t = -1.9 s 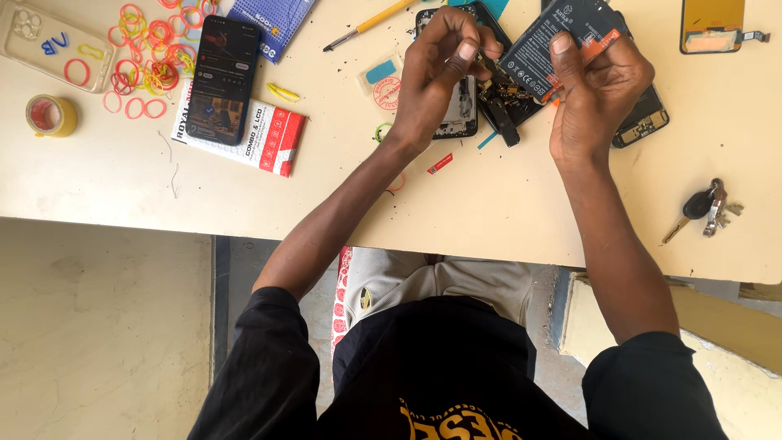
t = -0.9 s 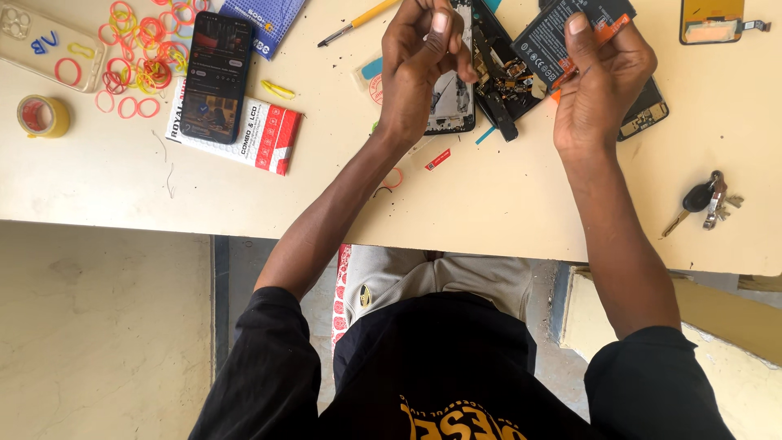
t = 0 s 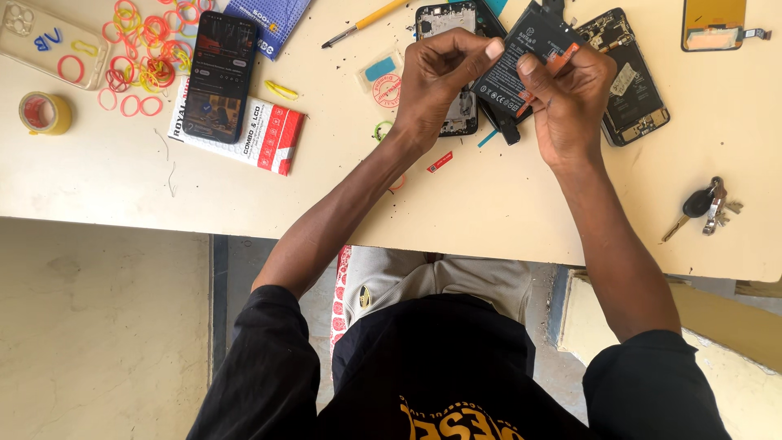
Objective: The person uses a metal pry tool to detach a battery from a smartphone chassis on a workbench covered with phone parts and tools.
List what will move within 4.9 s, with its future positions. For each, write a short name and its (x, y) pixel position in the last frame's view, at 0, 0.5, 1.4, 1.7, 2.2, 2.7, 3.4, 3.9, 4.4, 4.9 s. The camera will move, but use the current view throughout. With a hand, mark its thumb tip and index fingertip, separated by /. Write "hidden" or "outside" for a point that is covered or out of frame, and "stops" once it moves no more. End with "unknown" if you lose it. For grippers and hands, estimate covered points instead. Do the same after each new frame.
black phone battery with orange pull tab: (529, 62) (538, 58) (532, 58) (516, 64) (527, 59) (511, 71) (522, 60) (506, 71) (520, 57) (531, 47)
left hand: (494, 54)/(497, 61) (497, 65)/(504, 48) (494, 52)/(502, 56) (486, 41)/(479, 63) (486, 56)/(495, 54) (489, 35)/(471, 67) (491, 39)/(480, 61) (488, 30)/(474, 62) (490, 44)/(504, 24) (507, 16)/(498, 17)
right hand: (525, 62)/(536, 71) (536, 58)/(542, 59) (528, 56)/(538, 62) (509, 64)/(518, 70) (522, 58)/(529, 60) (505, 71)/(510, 75) (518, 59)/(526, 65) (501, 70)/(508, 73) (516, 58)/(524, 61) (520, 46)/(526, 48)

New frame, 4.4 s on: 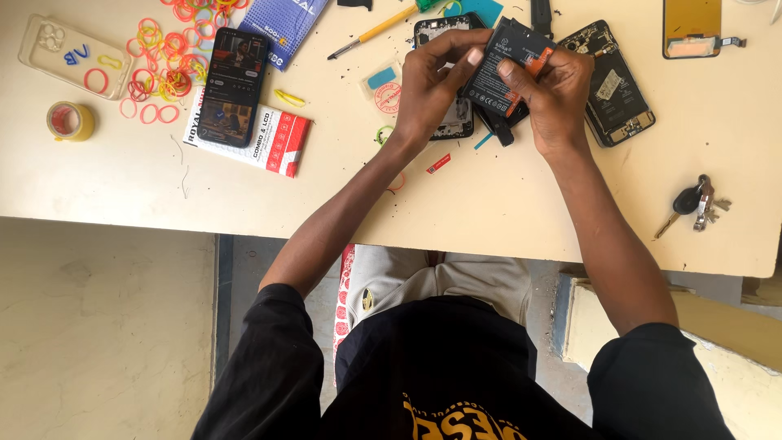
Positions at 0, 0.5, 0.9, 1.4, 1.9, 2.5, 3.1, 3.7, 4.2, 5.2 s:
black phone battery with orange pull tab: (507, 67) (516, 58) (518, 65) (523, 62) (516, 66) (521, 66) (511, 78) (518, 76) (504, 84) (503, 84)
left hand: (479, 55)/(491, 38) (494, 31)/(485, 32) (489, 37)/(483, 35) (479, 36)/(482, 41) (492, 50)/(499, 42) (489, 64)/(499, 47) (488, 53)/(494, 55) (489, 68)/(497, 53) (488, 51)/(491, 56) (490, 43)/(484, 68)
right hand: (503, 68)/(511, 71) (506, 56)/(512, 58) (510, 58)/(518, 57) (522, 57)/(529, 56) (517, 61)/(525, 61) (516, 63)/(525, 60) (507, 73)/(515, 81) (515, 72)/(526, 78) (501, 78)/(514, 91) (502, 79)/(507, 78)

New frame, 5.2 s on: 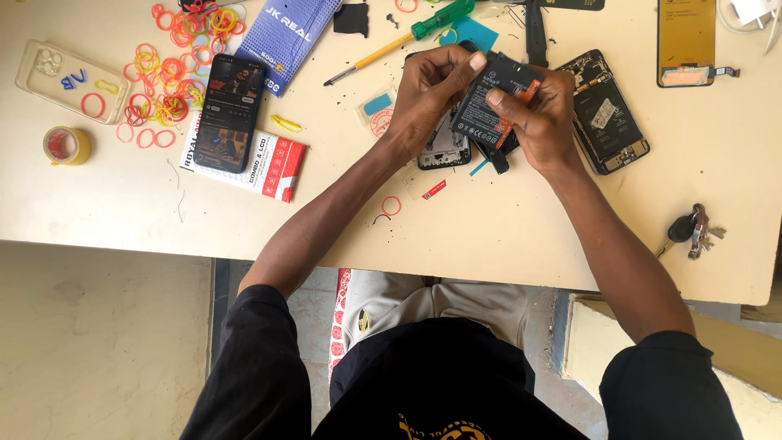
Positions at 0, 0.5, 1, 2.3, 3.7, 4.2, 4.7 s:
black phone battery with orange pull tab: (495, 100) (513, 87) (507, 96) (524, 82) (517, 67) (499, 101) (489, 107)
silver phone frame with black rim: (441, 109) (441, 109) (441, 109) (441, 109) (432, 120) (433, 118) (424, 96)
left hand: (481, 60)/(476, 85) (481, 80)/(487, 67) (471, 83)/(469, 77) (459, 48)/(438, 74) (439, 62)/(416, 49) (434, 70)/(426, 58) (427, 33)/(431, 40)
right hand: (494, 95)/(498, 94) (510, 86)/(515, 83) (497, 92)/(499, 90) (524, 77)/(526, 74) (526, 55)/(527, 38) (501, 88)/(504, 67) (500, 86)/(505, 75)

